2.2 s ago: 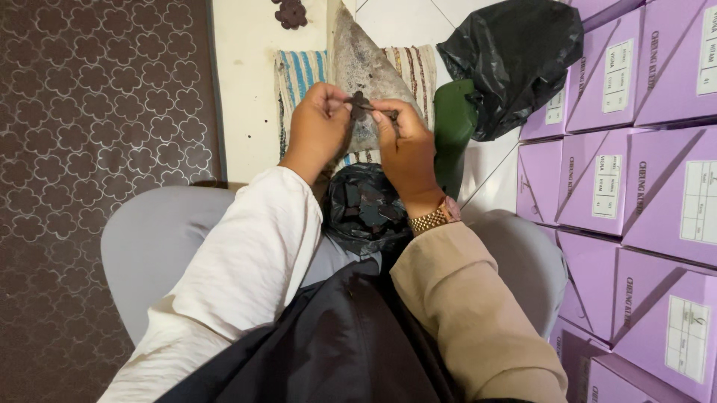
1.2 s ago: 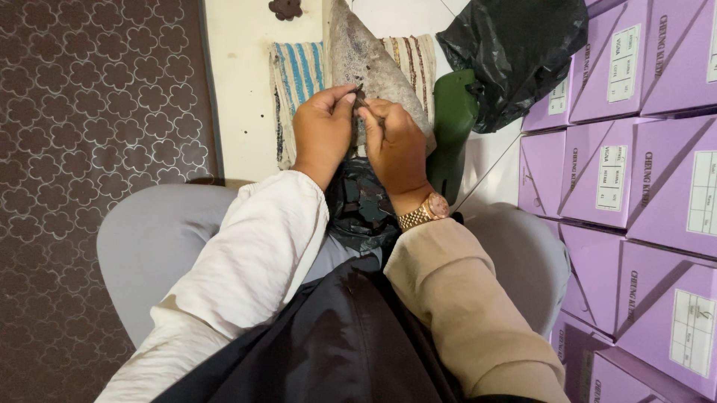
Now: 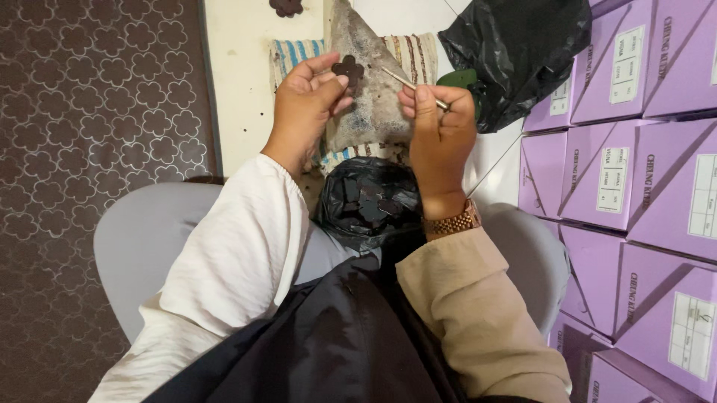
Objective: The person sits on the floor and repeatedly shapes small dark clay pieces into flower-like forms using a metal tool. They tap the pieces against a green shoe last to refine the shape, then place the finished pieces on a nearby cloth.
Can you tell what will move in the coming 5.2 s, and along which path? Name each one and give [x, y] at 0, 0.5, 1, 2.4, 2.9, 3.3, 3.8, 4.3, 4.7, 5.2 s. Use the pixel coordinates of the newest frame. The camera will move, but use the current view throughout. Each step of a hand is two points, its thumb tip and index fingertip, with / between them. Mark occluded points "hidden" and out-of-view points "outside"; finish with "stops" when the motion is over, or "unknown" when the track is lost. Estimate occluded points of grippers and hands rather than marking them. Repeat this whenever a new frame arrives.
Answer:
dark brown flower-shaped piece: [348, 72] [355, 84] [359, 79] [371, 78] [371, 84] [380, 89] [345, 60] [387, 89] [385, 89] [384, 83]
thin metal punch tool: [414, 88] [415, 104] [405, 96] [389, 107] [373, 103] [382, 117] [369, 151] [419, 97] [406, 114] [406, 117]
left hand: [343, 80]/[337, 55] [351, 90]/[347, 82] [357, 90]/[356, 74] [362, 89]/[366, 77] [365, 93]/[368, 81] [369, 95]/[373, 81] [337, 69]/[339, 56] [374, 97]/[374, 82] [372, 94]/[368, 78] [374, 96]/[365, 67]
right hand: [424, 91]/[425, 93] [431, 91]/[433, 85] [413, 95]/[407, 85] [383, 99]/[379, 103] [372, 109]/[376, 115] [388, 100]/[372, 114] [368, 125]/[366, 133] [388, 100]/[390, 91] [395, 103]/[398, 99] [385, 99]/[395, 83]

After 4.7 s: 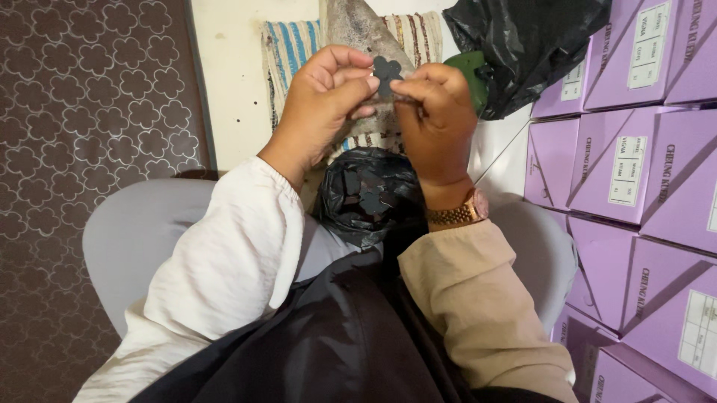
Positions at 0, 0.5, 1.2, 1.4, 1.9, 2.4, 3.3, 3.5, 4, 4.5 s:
dark brown flower-shaped piece: [385, 74] [384, 67] [385, 80] [384, 84] [383, 83] [382, 83] [376, 81] [381, 89] [383, 92] [380, 82]
thin metal punch tool: [408, 102] [408, 106] [405, 111] [407, 110] [403, 111] [389, 117] [419, 106] [415, 94] [420, 100] [397, 114]
left hand: [371, 80]/[367, 61] [373, 82]/[363, 50] [380, 88]/[369, 56] [380, 92]/[367, 58] [375, 92]/[364, 56] [376, 89]/[364, 65] [378, 96]/[368, 53] [379, 101]/[374, 56] [376, 101]/[369, 56] [372, 93]/[365, 54]
right hand: [396, 90]/[399, 86] [385, 86]/[397, 69] [388, 92]/[399, 81] [395, 86]/[399, 84] [387, 97]/[393, 86] [379, 103]/[390, 94] [386, 91]/[390, 80] [391, 87]/[391, 90] [397, 90]/[391, 82] [388, 99]/[391, 89]

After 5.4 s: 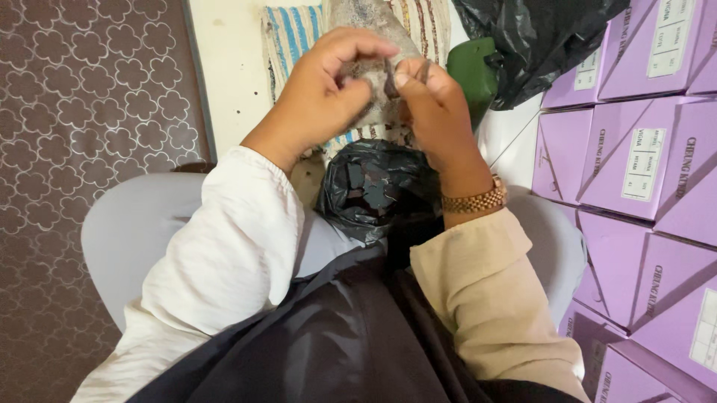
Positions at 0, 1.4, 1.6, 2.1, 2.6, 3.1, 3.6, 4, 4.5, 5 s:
dark brown flower-shaped piece: [390, 78] [388, 66] [388, 64] [388, 64] [383, 63] [378, 74] [377, 75] [374, 74] [375, 77] [366, 88]
thin metal punch tool: [425, 73] [446, 68] [446, 68] [444, 69] [423, 58] [406, 88] [400, 86] [390, 82] [389, 85] [391, 78]
left hand: [374, 72]/[385, 53] [382, 82]/[370, 81] [375, 75]/[367, 63] [379, 77]/[384, 73] [372, 70]/[374, 62] [366, 72]/[366, 71] [366, 74]/[365, 72] [364, 71]/[363, 70] [367, 81]/[367, 76] [371, 95]/[375, 74]
right hand: [401, 79]/[398, 85] [408, 67]/[411, 68] [408, 65]/[411, 65] [407, 65]/[412, 64] [425, 74]/[417, 44] [401, 89]/[404, 81] [398, 91]/[399, 82] [394, 86]/[394, 79] [398, 91]/[388, 75] [389, 84]/[389, 73]

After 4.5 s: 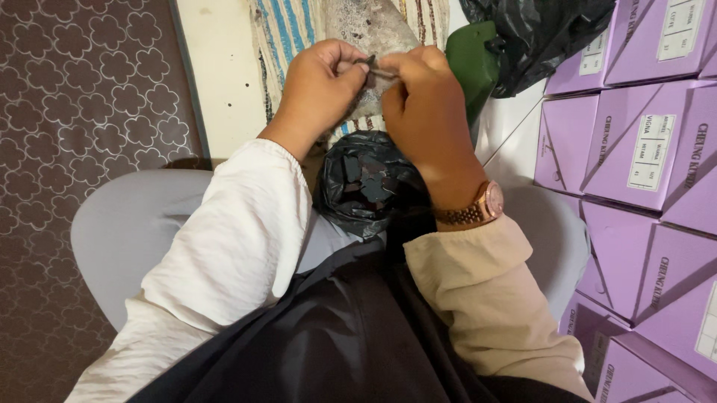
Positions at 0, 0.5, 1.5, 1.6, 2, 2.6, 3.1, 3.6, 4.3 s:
dark brown flower-shaped piece: [371, 65] [362, 77] hidden hidden hidden hidden hidden hidden hidden
thin metal punch tool: [384, 74] [387, 66] [367, 62] [369, 62] [374, 59] [372, 60] hidden hidden [373, 67]
green shoe last: [473, 73] [473, 73] [473, 73] [473, 73] [458, 84] [320, 91] [351, 52] [352, 59] [487, 88]
left hand: [362, 70]/[363, 64] [366, 84]/[371, 62] [374, 76]/[364, 66] [377, 76]/[364, 66] [378, 73]/[371, 60] [378, 69]/[373, 54] [382, 69]/[379, 55] [377, 74]/[374, 65] [373, 77]/[370, 60]
right hand: [394, 80]/[384, 63] [385, 72]/[384, 61] [467, 69]/[507, 51] [487, 87]/[529, 69] [436, 131]/[488, 92] [379, 126]/[443, 47] [386, 113]/[439, 35] [378, 122]/[425, 37] [460, 120]/[511, 83]

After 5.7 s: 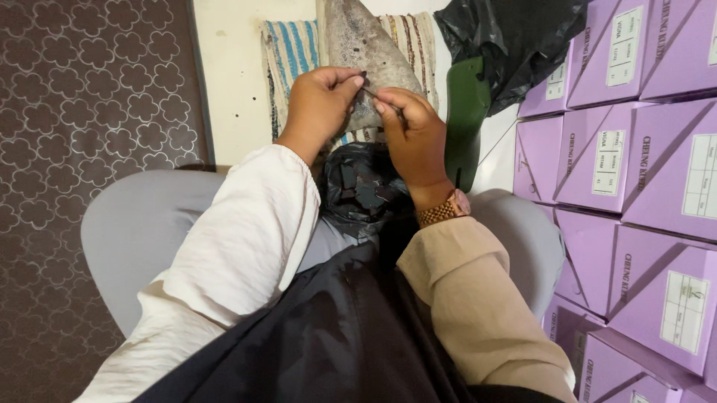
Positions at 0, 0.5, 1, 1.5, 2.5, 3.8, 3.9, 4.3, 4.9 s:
dark brown flower-shaped piece: [364, 77] [368, 87] [376, 83] [367, 76] [388, 82] [394, 89] [393, 90] [388, 92] [388, 85]
thin metal punch tool: [379, 98] [377, 100] [381, 97] [371, 99] [422, 96] [435, 80] [439, 83] [399, 106] [420, 93]
left hand: [359, 82]/[358, 75] [366, 86]/[365, 79] [368, 88]/[365, 72] [356, 80]/[349, 67] [379, 96]/[373, 90] [390, 98]/[394, 92] [388, 98]/[391, 95] [381, 96]/[386, 97] [374, 84]/[383, 79]
right hand: [381, 105]/[383, 95] [380, 105]/[384, 107] [393, 100]/[375, 114] [376, 111]/[363, 120] [395, 98]/[396, 80] [409, 89]/[408, 96] [406, 95]/[416, 88] [397, 108]/[399, 95] [444, 71]/[435, 96]

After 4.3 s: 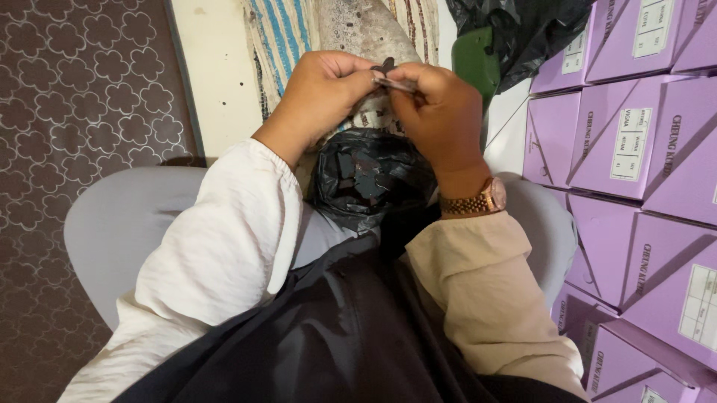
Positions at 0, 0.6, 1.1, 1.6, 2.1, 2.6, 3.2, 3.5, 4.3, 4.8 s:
dark brown flower-shaped piece: [384, 69] [384, 61] [389, 55] [374, 62] [376, 54] outside outside outside hidden hidden
thin metal punch tool: [398, 85] [421, 69] [440, 55] [408, 66] [420, 56] [427, 69] [447, 32] [447, 52] [458, 73] [463, 86]
left hand: [377, 75]/[384, 75] [370, 61]/[379, 55] [381, 65]/[381, 56] [367, 64]/[367, 69] [369, 66]/[371, 67] outside [377, 181]/[384, 179] [356, 175]/[363, 169] [339, 160]/[344, 156] [340, 159]/[344, 157]
right hand: [396, 87]/[397, 73] [447, 43]/[438, 72] [407, 67]/[405, 71] [382, 80]/[384, 81] [389, 66]/[383, 69] [407, 59]/[399, 65] [438, 53]/[425, 38] [440, 63]/[451, 39] [457, 94]/[449, 52] [470, 73]/[446, 103]

